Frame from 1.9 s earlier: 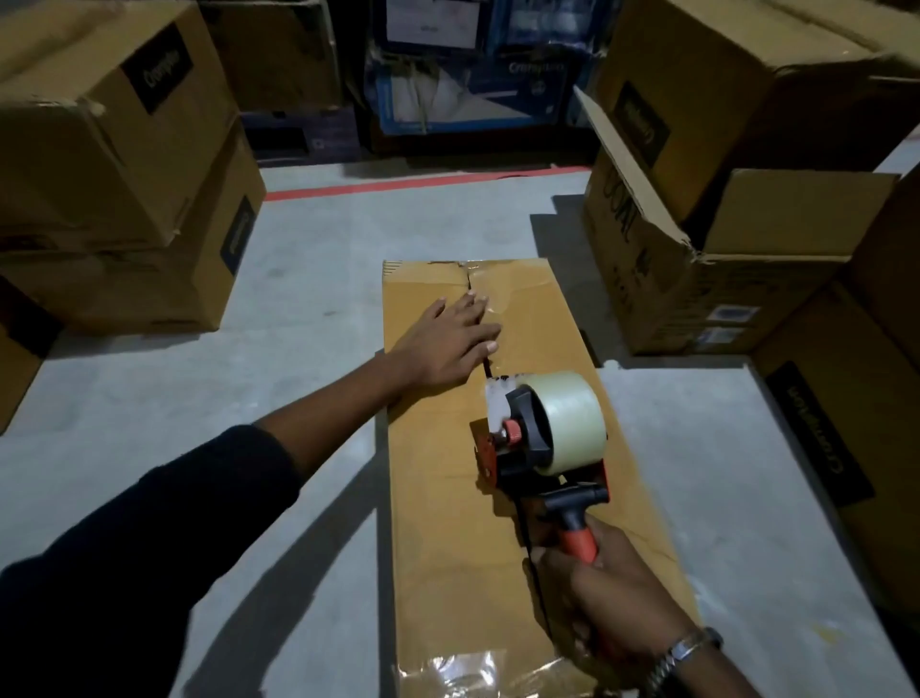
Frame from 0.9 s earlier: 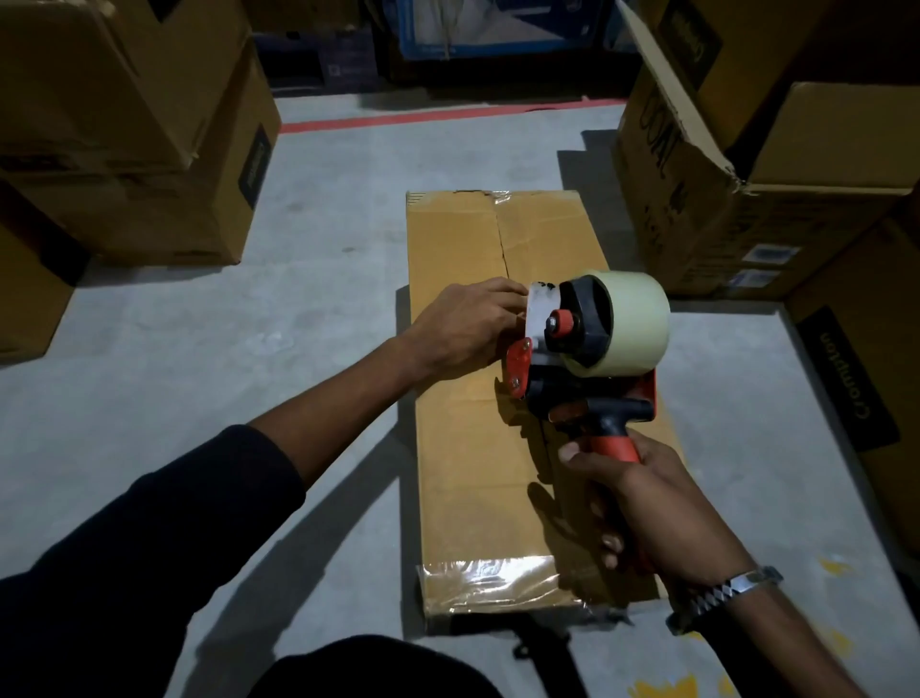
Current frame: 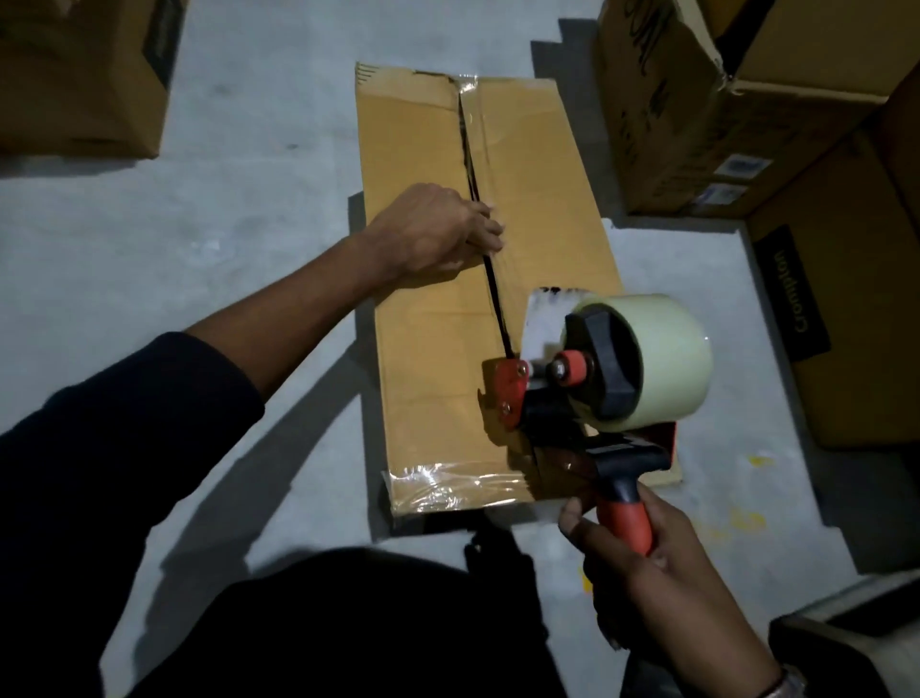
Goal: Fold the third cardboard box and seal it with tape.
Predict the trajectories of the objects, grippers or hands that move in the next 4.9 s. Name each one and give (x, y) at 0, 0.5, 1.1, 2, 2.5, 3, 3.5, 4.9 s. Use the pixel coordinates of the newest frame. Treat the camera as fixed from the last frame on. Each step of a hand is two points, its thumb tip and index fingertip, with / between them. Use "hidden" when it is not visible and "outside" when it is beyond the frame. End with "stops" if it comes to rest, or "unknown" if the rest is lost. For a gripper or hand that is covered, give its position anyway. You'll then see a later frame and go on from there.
taped brown cardboard box: (496, 273) (493, 277) (499, 302) (517, 326) (496, 185) (487, 122) (495, 114) (498, 141)
red and black tape dispenser: (601, 403) (627, 538) (601, 583) (611, 592) (592, 356) (576, 251) (594, 294) (557, 314)
left hand: (480, 252)/(500, 245) (483, 255)/(500, 247) (487, 281)/(495, 258) (490, 525)/(548, 427) (490, 348)/(539, 264) (503, 273)/(522, 198) (494, 269)/(531, 209) (465, 282)/(519, 202)
right hand: (561, 526)/(573, 530) (587, 679)/(586, 645) outside (571, 693)/(588, 697) (567, 460)/(561, 449) (573, 359)/(570, 357) (587, 409)/(581, 408) (534, 403)/(560, 406)

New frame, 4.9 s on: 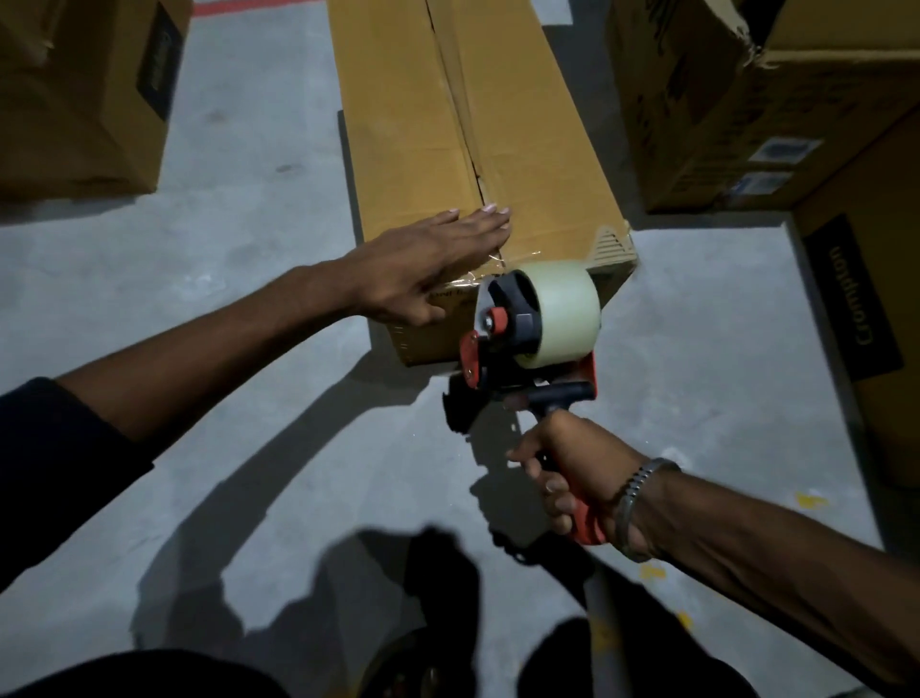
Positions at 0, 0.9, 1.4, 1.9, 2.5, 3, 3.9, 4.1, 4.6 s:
taped brown cardboard box: (467, 151) (466, 132) (467, 131) (452, 117) (464, 98) (470, 111) (509, 131) (509, 131) (503, 171)
red and black tape dispenser: (535, 353) (551, 331) (518, 328) (510, 376) (729, 310) (811, 243) (718, 200) (733, 159) (664, 247)
left hand: (443, 310)/(498, 217) (459, 312)/(503, 229) (458, 295)/(513, 234) (448, 302)/(507, 232) (564, 273)/(513, 214) (519, 304)/(530, 198) (558, 333)/(540, 241) (561, 294)/(495, 219) (412, 300)/(328, 275)
right hand: (511, 456)/(536, 465) (556, 449)/(598, 446) (484, 433)/(521, 426) (500, 464)/(525, 463) (703, 410)/(737, 416) (749, 349)/(778, 356) (634, 264)/(626, 270) (638, 232)/(636, 228) (566, 325)/(560, 314)

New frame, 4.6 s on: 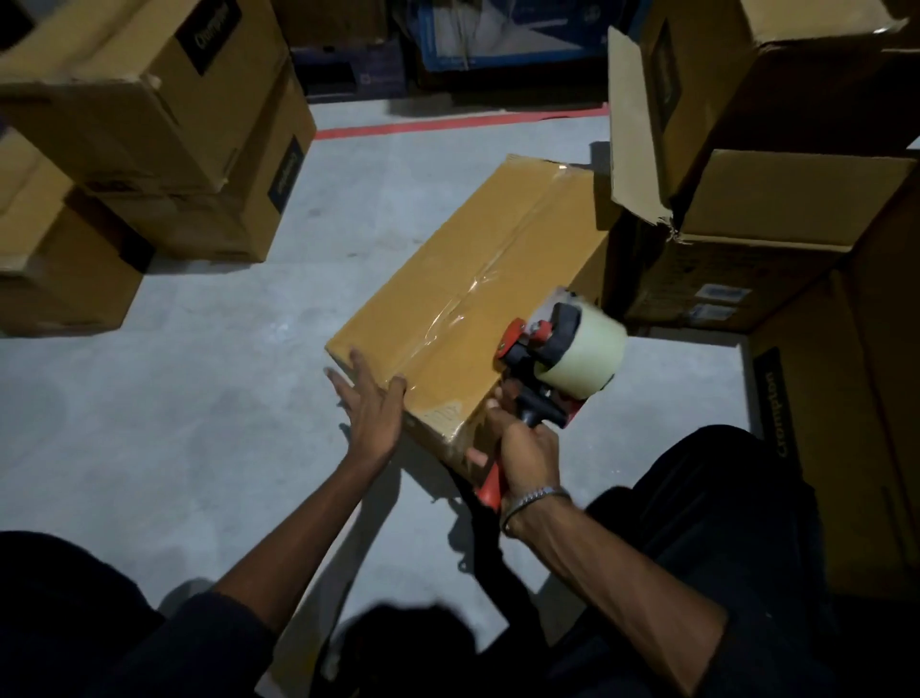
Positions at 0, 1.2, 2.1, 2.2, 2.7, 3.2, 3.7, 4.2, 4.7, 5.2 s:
taped brown cardboard box: (474, 299) (419, 329) (404, 357) (408, 361) (439, 334) stops
red and black tape dispenser: (553, 367) (503, 339) (611, 294) (614, 291) (668, 239) (662, 226) (634, 243) (601, 243) (608, 278) (601, 276)
left hand: (401, 374)/(354, 349) (313, 374)/(296, 361) (274, 376)/(239, 354) (298, 369)/(272, 344) (538, 219)/(554, 294) (558, 259)/(575, 255) (548, 253)/(556, 259) (523, 212)/(530, 208) (538, 237)/(542, 232) (545, 225)/(547, 220)
right hand: (484, 407)/(485, 399) (441, 373)/(453, 375) (568, 352)/(567, 346) (577, 356)/(575, 348) (613, 317)/(602, 311) (622, 302)/(605, 296) (612, 329)/(589, 324) (589, 343)/(574, 340) (590, 356)/(572, 355) (575, 339)/(566, 331)

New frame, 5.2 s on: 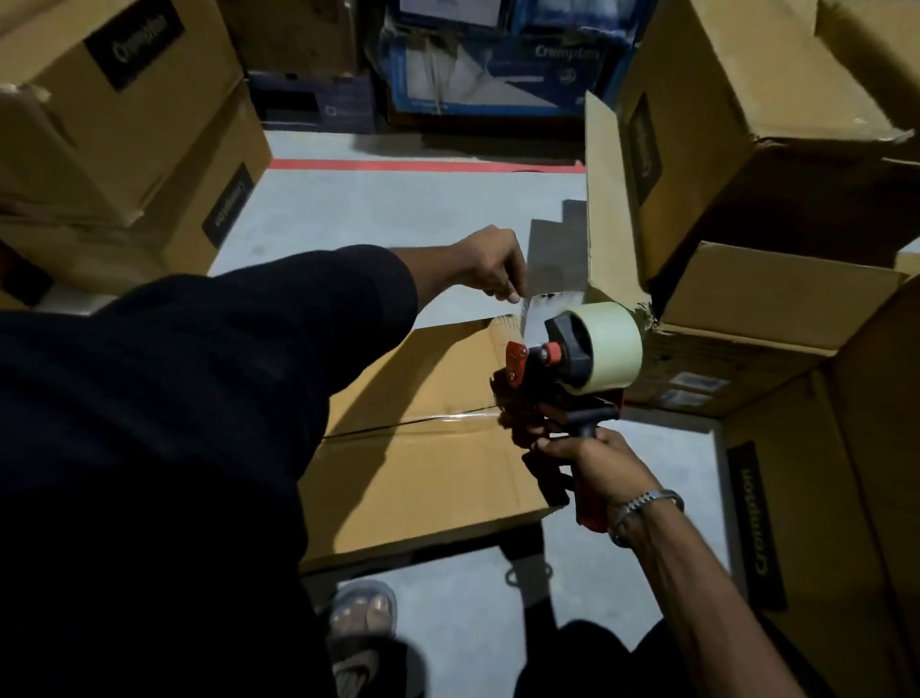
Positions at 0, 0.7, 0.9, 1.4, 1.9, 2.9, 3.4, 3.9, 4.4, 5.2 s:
taped brown cardboard box: (417, 439) (378, 444) (377, 447) (377, 454) (360, 447) (335, 460) (332, 459) (327, 470) (335, 471) (329, 466)
red and black tape dispenser: (575, 374) (567, 373) (564, 371) (558, 368) (597, 412) (622, 481) (625, 479) (626, 481) (651, 502) (624, 548)
left hand: (513, 301)/(515, 294) (492, 311)/(509, 312) (508, 317)/(515, 317) (510, 317)/(507, 321) (515, 316)/(515, 326) (514, 314)/(512, 323) (536, 389)/(528, 384) (542, 464)/(548, 436) (547, 456)/(545, 439) (543, 448)/(547, 439)
right hand: (543, 448)/(531, 435) (536, 454)/(523, 435) (536, 450)/(523, 435) (547, 442)/(551, 454) (570, 493)/(584, 511) (619, 584)/(640, 607) (625, 574)/(651, 599) (622, 575)/(645, 596) (636, 602)/(665, 632) (608, 654)/(630, 678)

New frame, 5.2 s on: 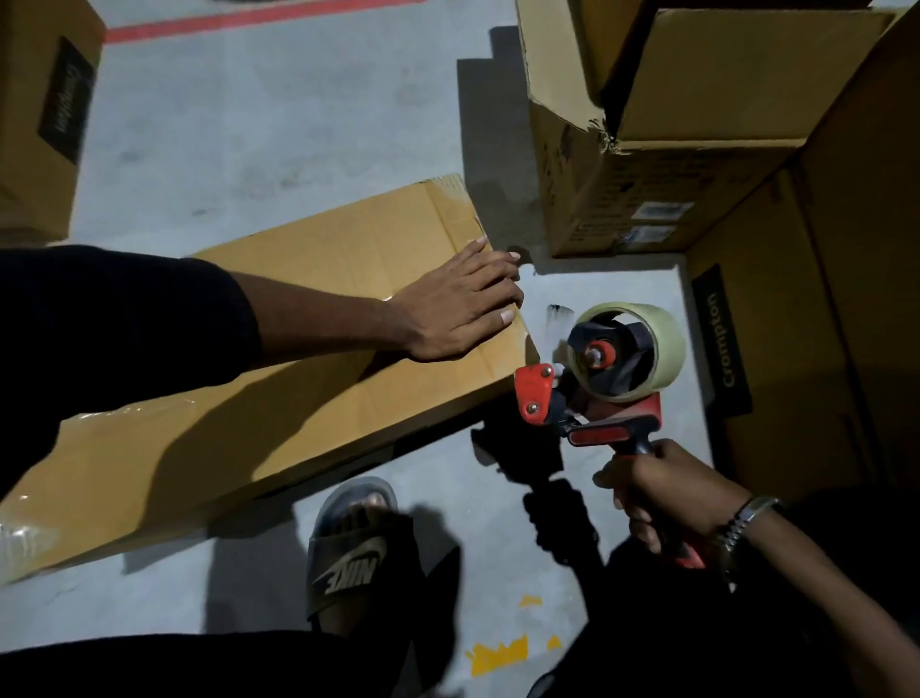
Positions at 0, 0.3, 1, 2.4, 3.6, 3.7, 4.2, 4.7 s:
taped brown cardboard box: (273, 374) (283, 371) (282, 369) (307, 366) (280, 365) (267, 362) (247, 366) (256, 368)
red and black tape dispenser: (604, 386) (588, 383) (586, 386) (529, 470) (597, 379) stops
left hand: (508, 308)/(511, 300) (510, 310)/(512, 301) (526, 344)/(527, 334) (536, 356)/(577, 346) (501, 414)/(544, 350) (482, 423)/(518, 351) (404, 389)/(387, 315) (175, 431)/(124, 381)
right hand: (598, 484)/(622, 498) (582, 485)/(605, 494) (579, 483)/(601, 493) (552, 508)/(584, 526) (580, 424)/(618, 427) (585, 404)/(621, 397) (415, 310)/(450, 257) (397, 328)/(434, 269)

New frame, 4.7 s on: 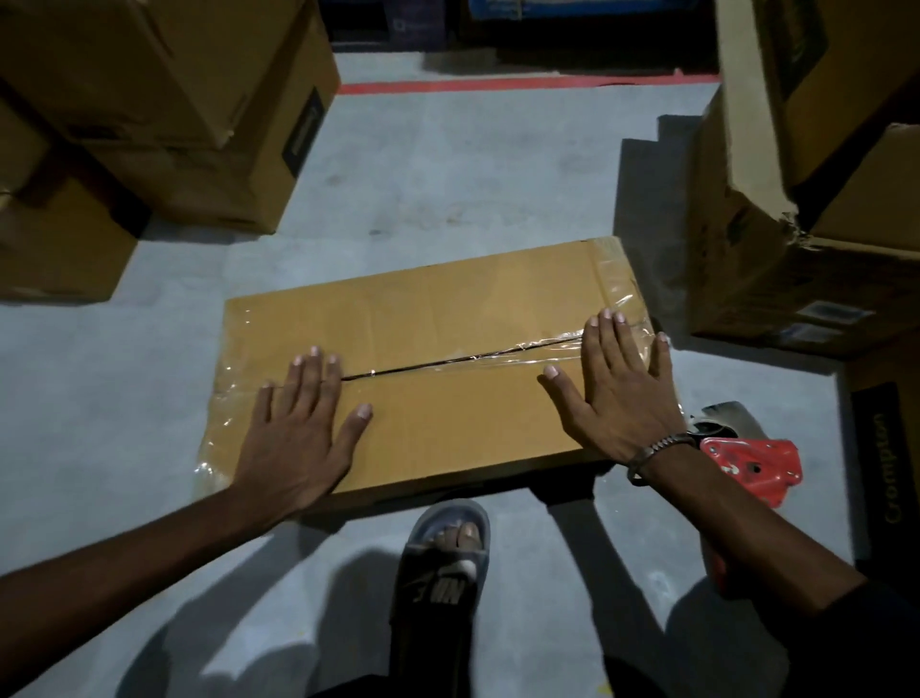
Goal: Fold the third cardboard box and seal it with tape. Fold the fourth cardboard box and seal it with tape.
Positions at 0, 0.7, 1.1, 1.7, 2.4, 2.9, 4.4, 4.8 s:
taped brown cardboard box: (424, 371) (429, 366) (423, 363) (391, 326) (363, 290) (320, 84) (545, 9) (545, 9)
left hand: (351, 408)/(317, 356) (301, 394)/(237, 370) (283, 335)/(217, 331) (237, 327)/(224, 348) (254, 302)/(241, 315) (254, 190)/(230, 199) (678, 207)/(693, 185) (818, 155)/(840, 133)
right hand: (556, 366)/(594, 320) (422, 420)/(435, 363) (605, 298)/(640, 268) (533, 186)/(564, 198) (378, 371)/(475, 342) (389, 168)/(445, 132) (772, 86)/(799, 76) outside

